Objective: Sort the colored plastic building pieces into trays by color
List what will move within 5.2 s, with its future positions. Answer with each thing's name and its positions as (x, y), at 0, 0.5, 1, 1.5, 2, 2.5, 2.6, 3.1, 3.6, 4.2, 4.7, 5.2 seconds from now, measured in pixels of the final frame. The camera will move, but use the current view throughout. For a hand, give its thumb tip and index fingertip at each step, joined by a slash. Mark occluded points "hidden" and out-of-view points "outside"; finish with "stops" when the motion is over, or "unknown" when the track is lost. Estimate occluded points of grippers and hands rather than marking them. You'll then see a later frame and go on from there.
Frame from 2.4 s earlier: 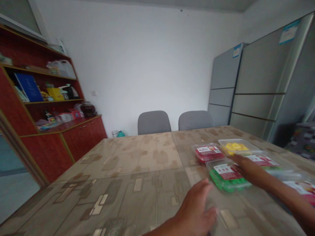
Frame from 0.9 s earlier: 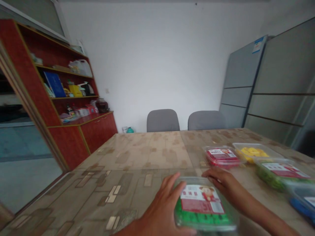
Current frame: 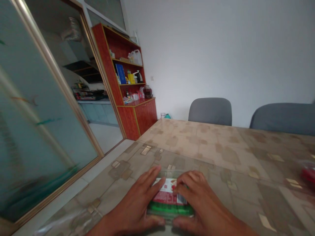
clear plastic tray: (170, 202) (165, 203) (166, 195) (184, 209) (182, 208) (187, 210) (189, 211) (188, 210) (190, 212) (191, 207) (180, 167) (168, 145)
clear lid with red and white label: (169, 191) (166, 192) (168, 186) (186, 201) (185, 202) (188, 200) (189, 199) (201, 177) (189, 186) (118, 189) (124, 191) (124, 191)
green snowflake building pieces: (170, 206) (163, 208) (164, 198) (184, 215) (181, 214) (187, 215) (188, 216) (187, 209) (188, 212) (190, 207) (179, 165) (168, 145)
left hand: (164, 228)/(167, 180) (163, 232)/(166, 182) (165, 216)/(154, 164) outside/(157, 168) outside/(155, 167) (177, 233)/(162, 167) (177, 235)/(165, 170) outside/(164, 177) (165, 173)/(165, 161) (124, 164)/(127, 162) (163, 157)/(169, 151) (159, 141)/(159, 132)
right hand: (173, 225)/(174, 199) (176, 224)/(173, 209) (179, 214)/(175, 204) (169, 176)/(168, 182) (162, 177)/(163, 180) (169, 176)/(166, 174) (178, 175)/(175, 175) (198, 153)/(195, 158) (191, 161)/(190, 165) (203, 199)/(200, 202) (193, 161)/(189, 160) (188, 153)/(186, 148)

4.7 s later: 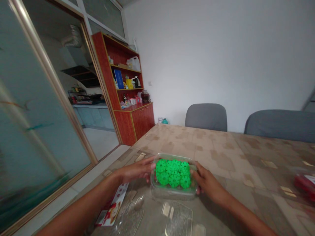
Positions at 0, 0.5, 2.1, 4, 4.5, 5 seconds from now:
clear plastic tray: (173, 177) (162, 153) (167, 133) stops
green snowflake building pieces: (173, 174) (163, 152) (186, 181) stops
left hand: (157, 166)/(164, 159) (153, 148)/(154, 138) (174, 131)/(170, 128) unknown
right hand: (187, 170)/(184, 168) (183, 161)/(181, 154) outside/(304, 200) unknown

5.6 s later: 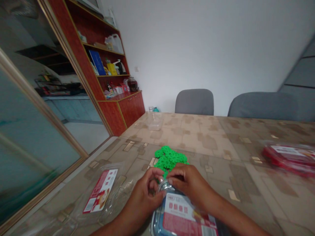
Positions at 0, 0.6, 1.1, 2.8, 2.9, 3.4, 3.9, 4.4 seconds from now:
clear plastic tray: (184, 223) (183, 219) (181, 217) (181, 219) (181, 219) (174, 210) (165, 186) (141, 142)
clear lid with pink and white label: (187, 214) (187, 216) (188, 215) (165, 182) (158, 185) (94, 197) (97, 198) (97, 198)
blue snowflake building pieces: (177, 228) (172, 217) (168, 208) (178, 221) (178, 221) (174, 212) (164, 186) (140, 143)
left hand: (168, 191)/(163, 178) (167, 191)/(159, 185) (165, 180)/(165, 186) (150, 158)/(157, 161) (150, 157)/(152, 150) (111, 170)/(114, 163) (118, 158)/(121, 156) (132, 137)/(132, 127)
right hand: (169, 180)/(167, 186) (170, 184)/(166, 184) (173, 187)/(171, 186) (174, 157)/(175, 158) (171, 161)/(172, 161) (204, 209)/(205, 218) (176, 168)/(183, 177) (174, 170)/(177, 148)

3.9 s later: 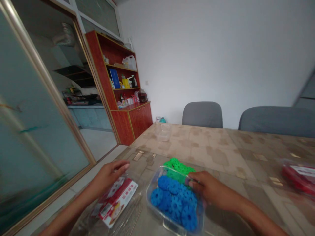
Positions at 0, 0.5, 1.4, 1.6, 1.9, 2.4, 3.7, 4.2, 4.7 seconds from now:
clear plastic tray: (176, 200) (152, 152) (159, 136) (172, 135) (181, 141) (188, 143) (184, 138) stops
blue snowflake building pieces: (175, 200) (151, 153) (158, 164) stops
clear plastic tray: (301, 178) (301, 178) (301, 178) (301, 178) (301, 178) (301, 178) outside (245, 229) outside
clear lid with maroon and white label: (304, 171) (304, 171) (304, 171) (304, 171) (304, 171) (304, 171) outside (248, 219) outside
red plastic building pieces: (301, 180) (301, 180) (301, 180) (301, 180) (301, 180) (301, 180) (312, 189) (235, 229) outside
left hand: (130, 167)/(132, 165) (143, 147)/(144, 137) (150, 139)/(148, 124) (169, 134)/(165, 131) (181, 141)/(177, 140) (187, 148)/(184, 144) (206, 158)/(212, 155) (212, 194)/(210, 185) (204, 206)/(197, 202)
right hand: (186, 182)/(194, 193) (183, 184)/(186, 161) (181, 171)/(182, 156) (195, 172)/(193, 160) (219, 175)/(214, 168) (228, 178)/(222, 178) outside/(305, 194) unknown

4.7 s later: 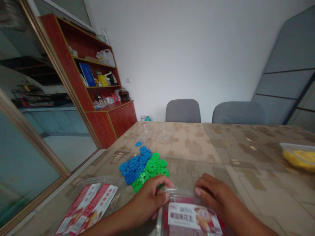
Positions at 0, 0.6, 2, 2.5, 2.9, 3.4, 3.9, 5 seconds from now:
clear plastic tray: (192, 223) (191, 226) (184, 224) (183, 225) (182, 220) (182, 217) (162, 207) (130, 154)
clear lid with maroon and white label: (193, 218) (193, 220) (183, 213) (178, 211) (110, 178) (93, 202) (85, 200) (85, 200)
red plastic building pieces: (191, 226) (190, 229) (183, 228) (181, 227) (182, 220) (181, 217) (162, 206) (133, 163)
left hand: (176, 194)/(172, 192) (175, 201)/(179, 197) (171, 190)/(157, 195) (168, 184)/(163, 193) (102, 168)/(104, 163) (78, 196)/(79, 189) (133, 206)/(146, 182) (119, 163)/(125, 148)
right hand: (196, 189)/(199, 200) (195, 194)/(197, 201) (185, 187)/(194, 193) (193, 176)/(201, 194) (191, 189)/(200, 201) (189, 192)/(201, 207) (174, 181)/(180, 195) (180, 171)/(179, 178)

